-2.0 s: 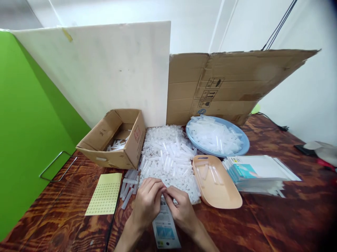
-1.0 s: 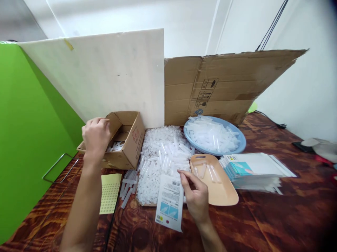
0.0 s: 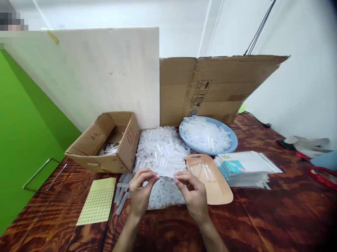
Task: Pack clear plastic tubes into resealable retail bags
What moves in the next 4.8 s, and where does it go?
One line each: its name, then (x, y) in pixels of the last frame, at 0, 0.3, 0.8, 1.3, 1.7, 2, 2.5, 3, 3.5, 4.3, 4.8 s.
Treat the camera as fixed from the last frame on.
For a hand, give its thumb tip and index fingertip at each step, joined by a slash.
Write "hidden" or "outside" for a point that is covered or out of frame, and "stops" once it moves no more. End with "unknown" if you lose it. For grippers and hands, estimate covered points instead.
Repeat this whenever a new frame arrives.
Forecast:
clear retail bag with printed card: (165, 176) (164, 182) (165, 190) (165, 187) (158, 194) (159, 190) (162, 193) (165, 196) (163, 196) (163, 198) (163, 199)
left hand: (157, 176)/(157, 175) (156, 195)/(160, 195) (158, 206)/(158, 209) (159, 204)/(159, 207) (149, 204)/(148, 209) (151, 205)/(151, 211) (155, 210)/(156, 219) (158, 214)/(158, 221) (157, 213)/(158, 220) (159, 215)/(160, 224) (159, 211)/(160, 224)
right hand: (176, 179)/(175, 179) (177, 182)/(175, 179) (173, 193)/(175, 196) (176, 207)/(174, 203) (188, 201)/(189, 208) (174, 209)/(175, 206) (176, 202)/(175, 209) (173, 203)/(176, 214) (174, 211)/(175, 214) (173, 205)/(177, 218) (174, 202)/(178, 218)

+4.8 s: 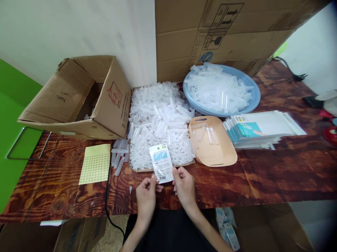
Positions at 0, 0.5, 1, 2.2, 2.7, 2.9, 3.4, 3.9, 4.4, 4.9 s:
clear retail bag with printed card: (161, 164) (162, 170) (166, 172) hidden hidden hidden hidden hidden hidden hidden
clear retail bag with printed card: (267, 125) (267, 125) (267, 125) (267, 125) (267, 127) (245, 130) (181, 138) (157, 150) (164, 167) (163, 183)
white adhesive liner strip: hidden hidden hidden hidden (316, 125) (316, 125) (198, 107) (154, 120) (176, 135) (190, 160)
clear plastic tube: hidden hidden hidden hidden hidden hidden hidden (200, 139) (192, 142) (170, 174)
left hand: (157, 174)/(158, 183) (158, 186)/(155, 178) (163, 187)/(161, 195) (134, 187)/(131, 181) (148, 179)/(150, 175) (155, 169)/(157, 168) (154, 145)/(163, 146) (150, 157)/(149, 163) (152, 165)/(151, 171) (148, 169)/(150, 178)
right hand: (173, 167)/(176, 179) (176, 173)/(177, 184) (183, 173)/(184, 182) unknown

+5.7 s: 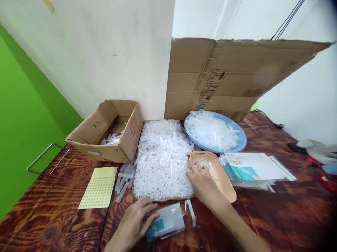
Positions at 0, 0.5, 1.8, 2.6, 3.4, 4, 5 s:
clear retail bag with printed card: (167, 221) (170, 222) (170, 222) (170, 222) (170, 222) (170, 222) (170, 233)
white adhesive liner strip: (192, 213) (202, 226) (202, 226) (202, 226) (202, 226) (202, 226) (197, 222)
clear plastic tube: hidden hidden (185, 190) (195, 182) (174, 187) (177, 200) (190, 211)
left hand: (156, 211)/(158, 210) (162, 183)/(165, 181) (179, 183)/(178, 185) (176, 169)/(174, 166) (171, 189)/(171, 186) (170, 199)/(169, 207) (161, 221)/(162, 226)
right hand: (198, 179)/(190, 178) (189, 176)/(187, 176) (186, 189)/(183, 188) (192, 182)/(188, 179) (180, 187)/(179, 191) (177, 197)/(179, 203) (197, 210)/(201, 209)

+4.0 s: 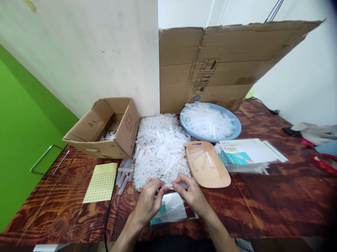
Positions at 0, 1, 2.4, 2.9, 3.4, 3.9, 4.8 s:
clear retail bag with printed card: (170, 209) (167, 216) (165, 179) (163, 211) (160, 206) (171, 192) (159, 168)
white adhesive liner strip: (196, 214) (190, 204) hidden hidden (156, 172) (112, 126) hidden
clear plastic tube: (173, 186) (185, 195) hidden hidden hidden hidden hidden
left hand: (166, 186)/(166, 194) (159, 206)/(160, 211) (169, 201)/(174, 187) (167, 176)/(171, 174) (152, 164)/(156, 170) (105, 116)/(101, 114) (150, 169)/(153, 165)
right hand: (172, 183)/(175, 189) (191, 193)/(195, 192) (176, 170)/(175, 172) (165, 179)/(162, 184) (161, 180)/(154, 180) (177, 168)/(173, 166) (168, 168)/(166, 167)

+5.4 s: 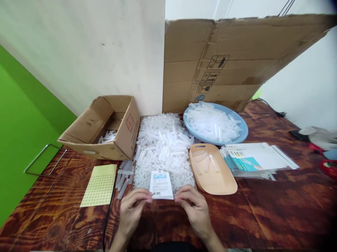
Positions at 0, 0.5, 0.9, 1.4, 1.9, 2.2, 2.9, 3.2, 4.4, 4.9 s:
clear retail bag with printed card: (162, 185) (163, 193) (161, 192) (160, 192) (161, 196) (161, 198) hidden hidden hidden hidden
clear retail bag with printed card: (258, 157) (258, 157) (258, 157) (258, 157) (258, 157) (258, 157) (258, 157) (258, 157) (177, 180) (169, 212)
left hand: (148, 197)/(151, 200) (156, 213)/(156, 216) (154, 209)/(155, 215) (155, 203)/(154, 218) (162, 210)/(161, 209) (165, 217)/(166, 209) (188, 219)/(192, 232) (164, 198)/(166, 210) (165, 176)/(168, 179) (165, 197)/(169, 198)
right hand: (177, 198)/(175, 201) (175, 212)/(177, 213) (174, 206)/(177, 211) (171, 200)/(174, 211) (174, 201)/(176, 210) (166, 209)/(170, 203) unknown

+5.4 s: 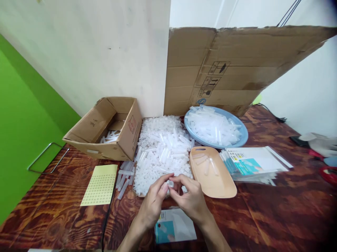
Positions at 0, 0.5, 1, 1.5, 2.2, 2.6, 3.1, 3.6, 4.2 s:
clear retail bag with printed card: (175, 225) (175, 225) (175, 225) (176, 226) (167, 220) (162, 220) (157, 232) (157, 228) (157, 228)
clear plastic tube: (171, 184) (164, 188) (173, 186) (204, 190) (194, 186) (168, 210) (154, 236) (155, 230) (155, 230)
left hand: (165, 182)/(173, 174) (169, 185)/(174, 179) (170, 192)/(171, 179) (167, 231)/(169, 210) (168, 220)/(171, 214) (160, 201)/(162, 208) (157, 226)/(158, 225) (166, 175)/(170, 173) (163, 181)/(167, 179)
right hand: (171, 185)/(169, 183) (168, 189)/(167, 191) (172, 184)/(172, 172) (212, 182)/(216, 181) (201, 180)/(205, 181) (187, 202)/(178, 204) (184, 206)/(176, 203) (185, 200)/(179, 194) (184, 200)/(179, 203)

